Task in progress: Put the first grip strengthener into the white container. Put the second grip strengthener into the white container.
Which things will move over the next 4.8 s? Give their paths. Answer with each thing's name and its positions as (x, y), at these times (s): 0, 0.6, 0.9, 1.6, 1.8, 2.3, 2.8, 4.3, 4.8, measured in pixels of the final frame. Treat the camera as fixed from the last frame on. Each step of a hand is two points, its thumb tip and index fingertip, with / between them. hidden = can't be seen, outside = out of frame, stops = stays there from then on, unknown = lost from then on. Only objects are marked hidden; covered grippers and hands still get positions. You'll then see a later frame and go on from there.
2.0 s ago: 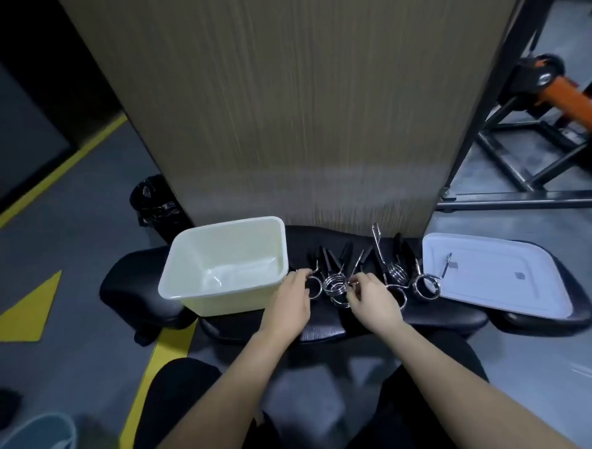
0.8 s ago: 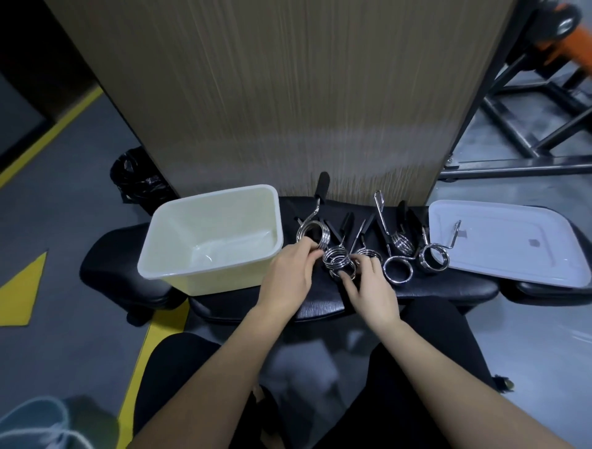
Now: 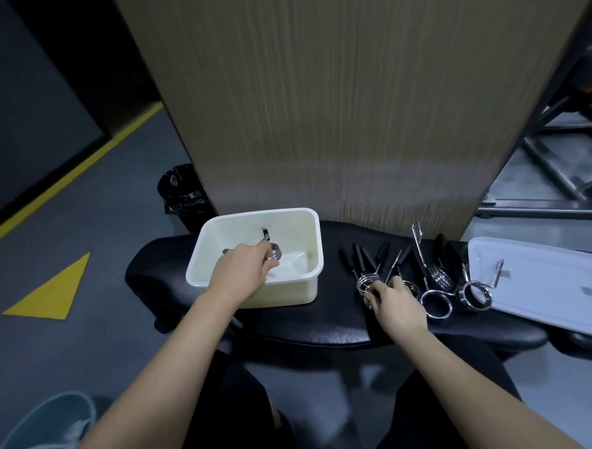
black-handled metal grip strengthener: (267, 250) (301, 265) (301, 265) (269, 258) stops
black-handled metal grip strengthener: (367, 276) (367, 276) (367, 276) (362, 267) (363, 268) (340, 234) (278, 244) (276, 265) (276, 265)
black-handled metal grip strengthener: (374, 296) (374, 296) (374, 296) (374, 296) (374, 296) (374, 296) hidden (375, 287) (372, 266)
left hand: (274, 259)/(265, 261) (298, 266)/(298, 272) (288, 277)/(296, 277) (318, 268)/(312, 288) (319, 283)/(296, 290) (305, 255)/(315, 218) (259, 257)/(256, 263) (335, 276)/(331, 255) (329, 280)/(334, 242)
right hand: (365, 293)/(374, 293) (366, 291)/(372, 292) (365, 292)/(372, 292) (369, 290)/(373, 288) (366, 288)/(371, 285) (351, 263)/(352, 257) (306, 264)/(311, 230) (371, 308)/(375, 300) (377, 285)/(379, 285)

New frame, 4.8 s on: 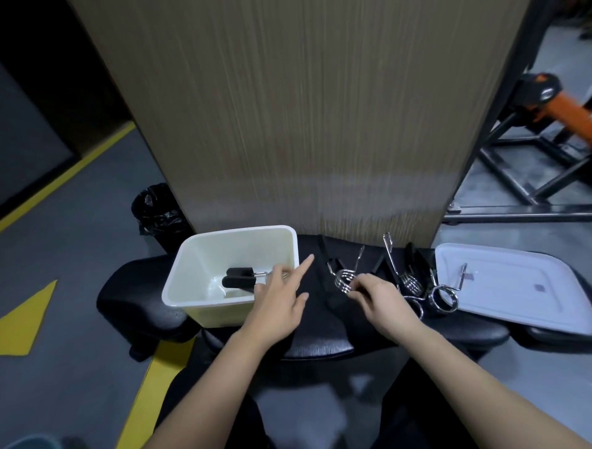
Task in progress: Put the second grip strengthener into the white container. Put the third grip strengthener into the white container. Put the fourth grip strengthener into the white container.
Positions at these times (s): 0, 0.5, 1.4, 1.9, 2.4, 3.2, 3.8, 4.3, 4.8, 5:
black-handled metal grip strengthener: (345, 276) (322, 254) (258, 278) (262, 286) stops
black-handled metal grip strengthener: (367, 284) (367, 284) (367, 284) (367, 284) (367, 284) (367, 280) (320, 238) (256, 262) (272, 263) (275, 271)
left hand: (305, 293)/(309, 255) (266, 265)/(282, 259) (241, 293)/(243, 283) (249, 296)/(251, 285) (249, 260)/(250, 260) (307, 277)/(308, 255) (279, 247)/(294, 225) (222, 274)/(226, 277) (259, 275)/(254, 276) (261, 283)/(258, 281)
right hand: (351, 294)/(354, 294) (348, 275)/(343, 274) (280, 304)/(286, 286) (278, 303)/(285, 286) (279, 304)/(282, 269) (372, 297)/(375, 301) (335, 262)/(335, 259) (264, 314)/(299, 247) (279, 305)/(304, 246) (280, 305)/(304, 246)

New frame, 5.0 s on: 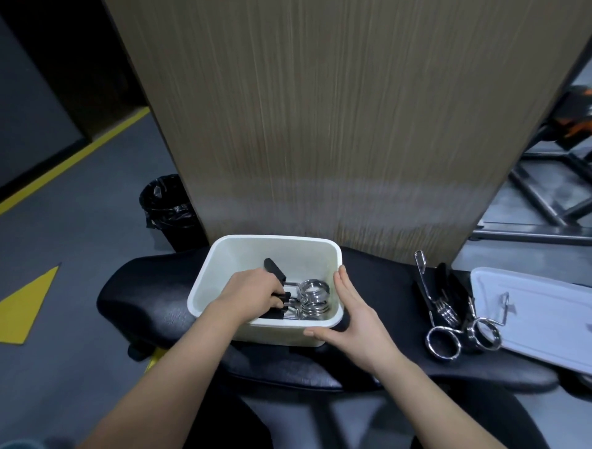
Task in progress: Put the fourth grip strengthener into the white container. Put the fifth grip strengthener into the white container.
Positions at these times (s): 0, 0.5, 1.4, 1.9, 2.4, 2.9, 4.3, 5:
black-handled metal grip strengthener: (298, 289) (300, 293) (302, 300) stops
metal grip strengthener with one bare handle: (441, 303) (441, 303) (451, 304) (433, 288) (405, 283) (392, 270) (300, 289) (307, 287)
left hand: (281, 300)/(277, 298) (292, 286)/(285, 283) (374, 310)/(354, 269) (375, 311)/(361, 263) (377, 310)/(359, 252) (322, 285)/(339, 268) (282, 285)/(283, 287) (270, 262)/(275, 253)
right hand: (307, 334)/(336, 266) (308, 335)/(337, 266) (445, 324)/(457, 321) (432, 307)/(431, 307) (403, 309)/(405, 307) (400, 297)/(398, 292) (306, 319)/(321, 279) (307, 319)/(329, 273)

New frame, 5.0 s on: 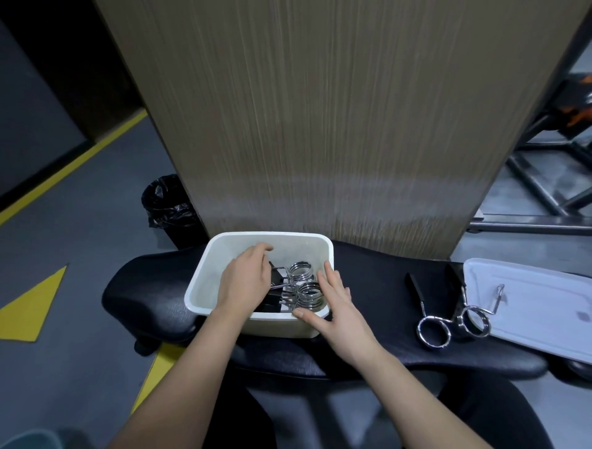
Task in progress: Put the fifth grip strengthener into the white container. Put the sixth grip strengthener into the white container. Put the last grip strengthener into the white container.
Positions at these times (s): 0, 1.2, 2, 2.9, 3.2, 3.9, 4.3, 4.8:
black-handled metal grip strengthener: (434, 323) (421, 308) (382, 267) (297, 274) (302, 272) (286, 273) (298, 276) (298, 276)
left hand: (263, 257)/(268, 249) (349, 296)/(335, 262) (335, 273)/(341, 239) (271, 279)/(273, 279) (291, 277)/(288, 276) (274, 286)/(269, 285) (287, 271)/(283, 260) (350, 304)/(333, 260)
right hand: (296, 310)/(319, 267) (406, 319)/(409, 323) (389, 301)/(391, 298) (318, 330)/(327, 280) (319, 330)/(329, 281) (318, 329)/(327, 281) (340, 332)/(356, 271) (441, 341)/(450, 332)

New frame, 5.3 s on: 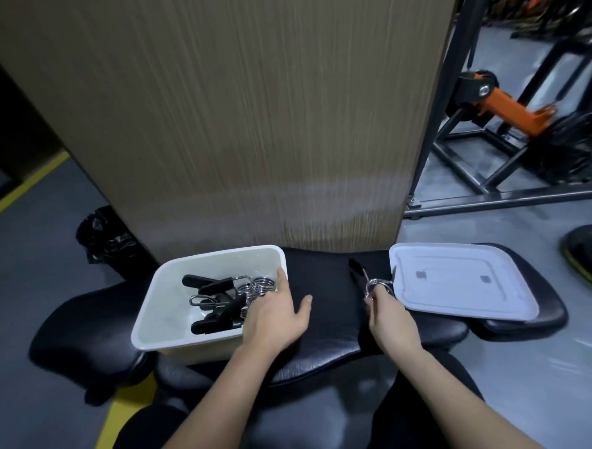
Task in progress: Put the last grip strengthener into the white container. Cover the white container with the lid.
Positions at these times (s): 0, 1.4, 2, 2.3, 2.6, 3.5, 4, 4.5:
white plastic container: (212, 303) (212, 303) (212, 303) (212, 303) (212, 303) (212, 303) (213, 302) (231, 303)
white plastic lid: (462, 280) (462, 280) (462, 280) (462, 280) (462, 280) (462, 280) (436, 281) (425, 279)
metal grip strengthener with one bare handle: (378, 285) (220, 266) (219, 301) (225, 301) (235, 301) stops
left hand: (307, 293)/(276, 264) (195, 286)/(188, 293) (218, 307)/(217, 306) (223, 327)/(227, 331) (215, 333)/(206, 326) (299, 288)/(286, 273) (285, 312)/(273, 264) (306, 308)/(293, 265)
right hand: (369, 299)/(371, 300) (274, 292)/(269, 259) (260, 336)/(270, 283) (263, 337)/(271, 284) (262, 336)/(271, 284) (365, 297)/(366, 278) (383, 340)/(385, 327) (396, 320)/(389, 311)

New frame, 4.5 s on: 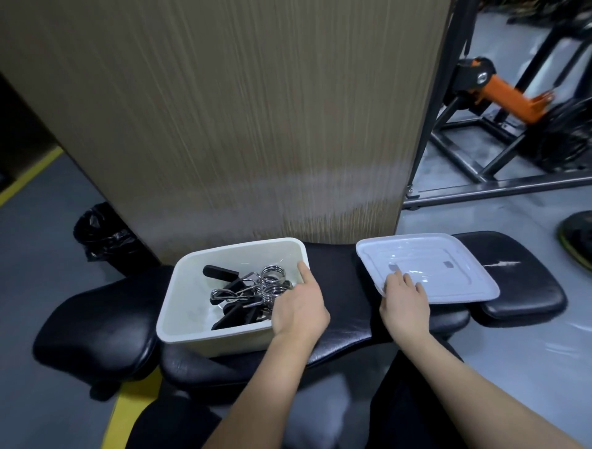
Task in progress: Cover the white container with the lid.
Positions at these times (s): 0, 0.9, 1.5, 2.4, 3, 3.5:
white plastic container: (236, 296) (205, 349) stops
white plastic lid: (426, 268) (302, 197) (245, 266) (239, 288) (227, 289) (209, 277)
left hand: (311, 300)/(296, 257) (236, 237)/(237, 238) (164, 268)/(163, 282) (175, 280)/(169, 296) (157, 278)/(155, 302) (148, 268)/(141, 291)
right hand: (399, 309)/(392, 300) (368, 213)/(375, 193) (307, 241)/(325, 255) (296, 259)/(307, 271) (289, 260)/(294, 270) (264, 249)/(276, 258)

